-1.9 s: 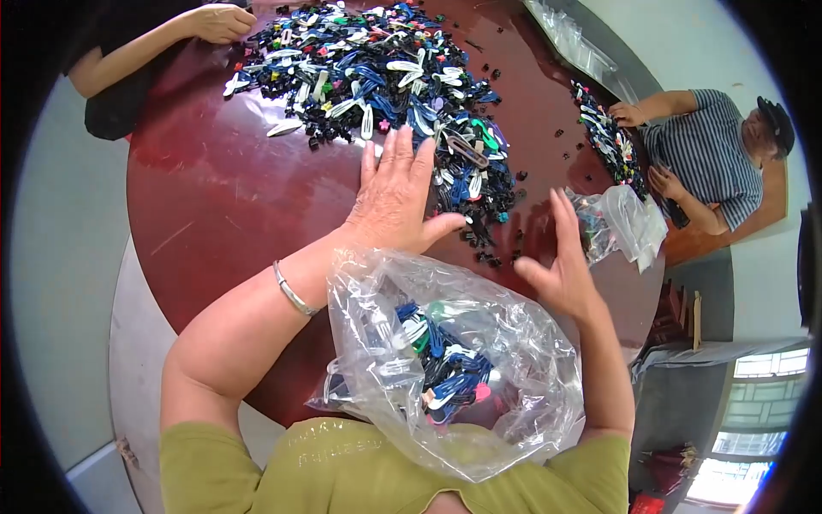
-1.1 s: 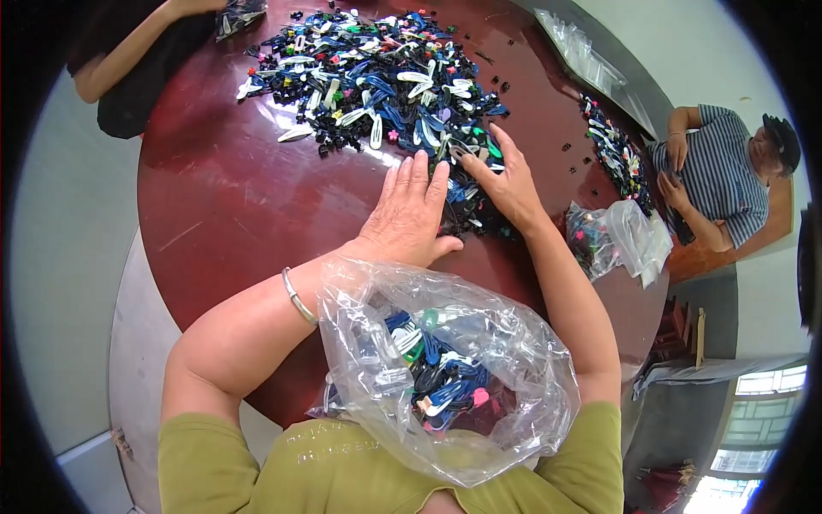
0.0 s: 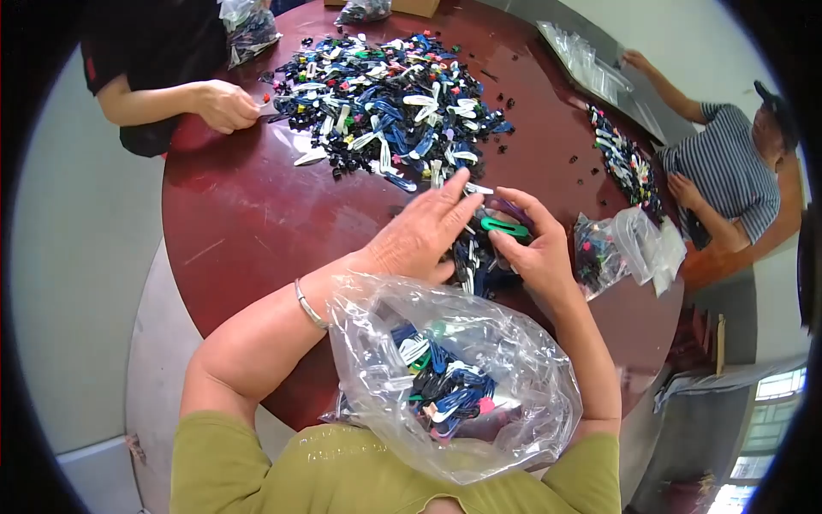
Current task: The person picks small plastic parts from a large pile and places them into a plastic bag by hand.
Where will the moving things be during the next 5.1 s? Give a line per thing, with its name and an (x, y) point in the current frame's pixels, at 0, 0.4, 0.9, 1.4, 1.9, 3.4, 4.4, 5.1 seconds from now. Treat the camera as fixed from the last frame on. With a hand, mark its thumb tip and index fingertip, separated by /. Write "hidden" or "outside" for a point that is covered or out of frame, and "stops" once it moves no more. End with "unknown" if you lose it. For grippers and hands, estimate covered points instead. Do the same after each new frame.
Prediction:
green hair clip: (505, 227) (518, 224) (518, 224) (522, 224) (555, 218) (452, 377) stops
brown oval hair clip: (474, 179) (474, 179) (474, 179) (474, 179) (474, 179) (539, 293) hidden hidden
bunch of mixed hair clips: (480, 248) (520, 262) stops
left hand: (445, 252)/(480, 193) (443, 231)/(437, 170) (461, 265)/(476, 208) (448, 237)/(446, 191) (448, 238)/(445, 196) (431, 204)/(438, 182) (439, 215)/(451, 195) (442, 217)/(454, 198)
right hand: (492, 236)/(497, 197) (538, 222)/(538, 208) (535, 227)/(533, 213) (519, 230)/(518, 223) (557, 210)/(543, 209) (600, 277)/(605, 262) (543, 284)/(542, 275) (533, 299)/(539, 287)

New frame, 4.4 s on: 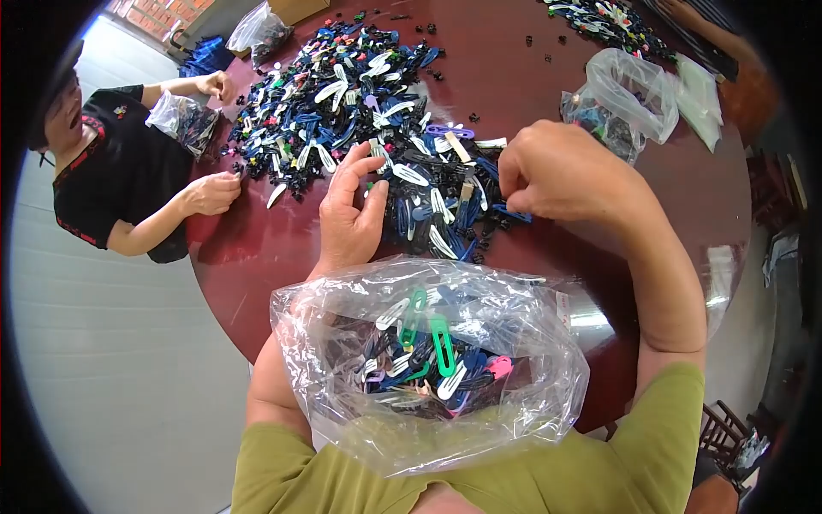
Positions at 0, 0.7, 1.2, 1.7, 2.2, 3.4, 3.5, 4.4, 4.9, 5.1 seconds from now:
dark blue snap clip: (512, 213) (510, 212) (442, 274) hidden hidden hidden hidden hidden hidden hidden
white snap clip: (410, 175) (410, 175) (410, 175) (413, 180) (411, 182) (455, 377) stops
beige hair clip: (457, 146) (457, 146) (457, 146) hidden hidden (462, 144) (459, 142) (379, 347) stops
dark blue snap clip: hidden hidden hidden hidden hidden hidden hidden (511, 187) (490, 160) (423, 277)
left hand: (380, 185)/(380, 160) (383, 185)/(383, 161) (384, 186)/(381, 162) (395, 194)/(396, 162) (394, 187)/(392, 179) (380, 183)/(393, 165) (376, 181)/(387, 163) (385, 188)/(395, 167) (385, 187)/(401, 170) (385, 188)/(401, 172)
right hand: (523, 200)/(519, 188) (527, 220)/(529, 202) (478, 259)/(473, 244) (431, 193)/(430, 177) (432, 187)/(434, 178) (467, 156)/(476, 146) (470, 154)/(476, 145) (509, 171)/(517, 160) (487, 152)/(491, 153) (446, 246)/(432, 233)

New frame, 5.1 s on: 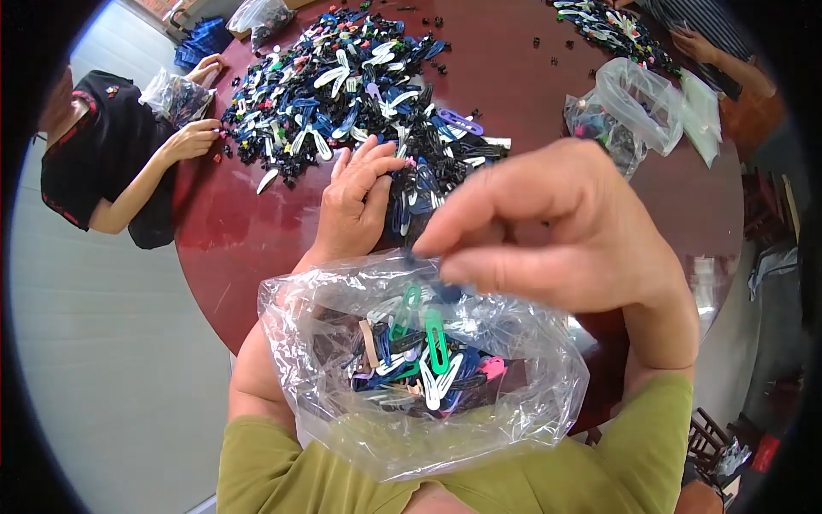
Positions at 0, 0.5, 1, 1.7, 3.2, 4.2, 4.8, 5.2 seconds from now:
tan metal hair clip: (464, 195) (460, 200) (464, 186) (432, 160) (438, 373) stops
purple hair clip: (460, 122) (460, 122) (460, 122) (460, 122) (460, 122) (453, 120) (445, 118) (387, 372)
left hand: (382, 179)/(400, 163) (386, 179)/(404, 163) (386, 180)/(402, 163) (406, 193)/(405, 157) (399, 186)/(398, 158) (398, 189)/(400, 162) (399, 191)/(398, 166) (402, 184)/(399, 162)
right hand: (459, 243)/(445, 229) (474, 196)/(477, 186) (475, 173)/(479, 170) (456, 175)/(445, 152) (482, 210)/(503, 196) (470, 133)/(479, 121) (471, 131)/(474, 122) (489, 149)/(493, 137)

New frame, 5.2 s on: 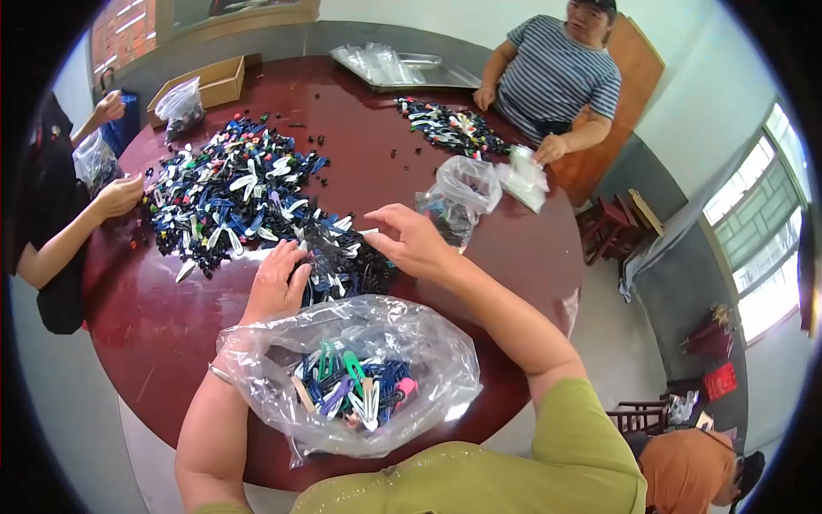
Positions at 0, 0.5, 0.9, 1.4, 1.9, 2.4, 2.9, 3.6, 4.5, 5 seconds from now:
gray hair clip: hidden hidden (371, 233) (385, 219) hidden hidden hidden hidden hidden hidden
cream flat hair clip: hidden hidden hidden hidden hidden (368, 242) (390, 293) (378, 397) stops
left hand: (305, 269)/(301, 253) (318, 268)/(309, 257) (318, 267)/(311, 256) (315, 265)/(312, 257) (314, 273)/(310, 258) (314, 274)/(312, 256) (312, 276)/(309, 255) (318, 279)/(312, 256) (375, 364)/(350, 259) (358, 333)/(336, 256)
right hand: (369, 234)/(369, 227) (381, 236)/(382, 231) (380, 235)/(380, 221) (394, 224)/(392, 218) (372, 231)/(372, 225) (387, 234)/(385, 226) (396, 290)/(386, 260) (406, 249)/(405, 242) (398, 301)/(394, 245) (368, 278)/(387, 225)

